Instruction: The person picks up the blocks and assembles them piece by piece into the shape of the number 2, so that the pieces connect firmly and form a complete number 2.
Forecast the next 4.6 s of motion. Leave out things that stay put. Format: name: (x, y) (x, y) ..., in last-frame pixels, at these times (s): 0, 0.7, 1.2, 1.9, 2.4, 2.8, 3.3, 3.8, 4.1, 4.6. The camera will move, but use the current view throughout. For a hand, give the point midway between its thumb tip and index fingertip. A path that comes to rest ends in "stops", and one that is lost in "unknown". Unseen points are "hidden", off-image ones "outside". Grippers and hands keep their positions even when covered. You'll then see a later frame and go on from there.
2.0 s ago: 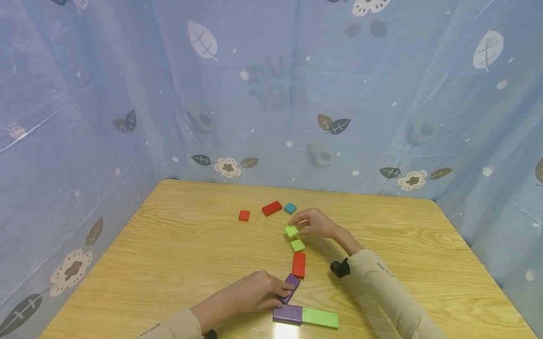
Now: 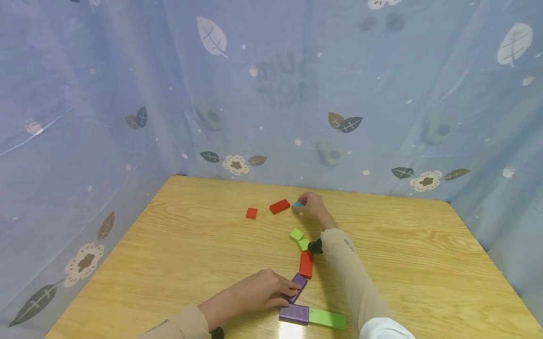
small teal square block: (298, 205) (301, 199) (294, 208) (286, 223) (286, 226) stops
right hand: (298, 206) (301, 202) (293, 211) (286, 226) (286, 230) (286, 228) (289, 219) (304, 197) (304, 191) (294, 195)

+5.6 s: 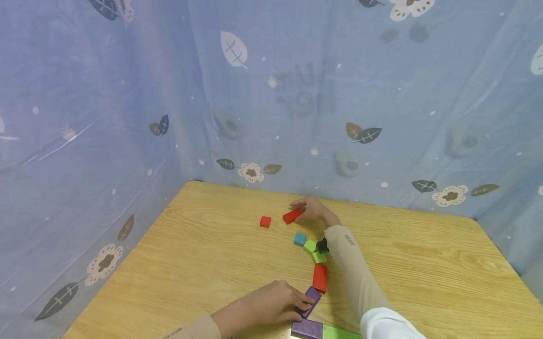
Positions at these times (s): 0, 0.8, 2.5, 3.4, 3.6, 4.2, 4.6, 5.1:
red rectangular block: (293, 216) (286, 205) (281, 237) stops
right hand: (295, 215) (289, 209) (282, 240) (282, 241) (283, 227) (333, 210) (373, 251) (377, 303)

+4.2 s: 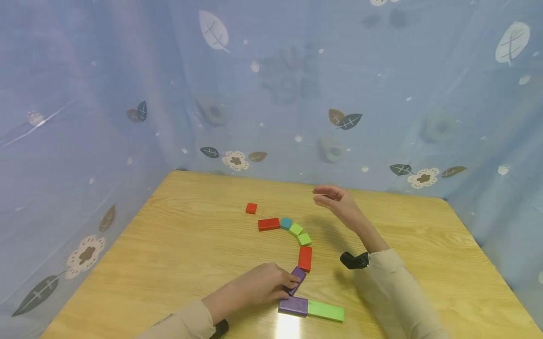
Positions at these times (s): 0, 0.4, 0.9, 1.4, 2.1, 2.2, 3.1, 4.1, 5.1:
small red square block: (251, 208) (251, 208) (251, 208) (251, 208) (251, 208) (251, 208) (251, 208) (251, 208) (241, 194)
left hand: (295, 295) (296, 295) (297, 295) (297, 295) (297, 295) (297, 294) (259, 194) (248, 204) (240, 197)
right hand: (316, 196) (354, 232) (357, 279) (349, 299) (331, 316) stops

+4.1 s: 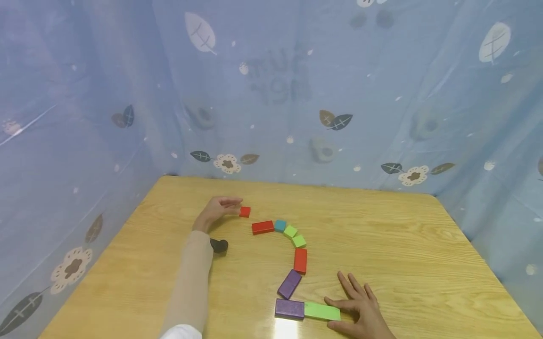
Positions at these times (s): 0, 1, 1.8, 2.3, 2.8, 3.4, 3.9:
small red square block: (244, 212) (233, 197) (226, 220) (238, 230) (245, 232) stops
left hand: (241, 207) (232, 200) (225, 223) (238, 234) (245, 237) stops

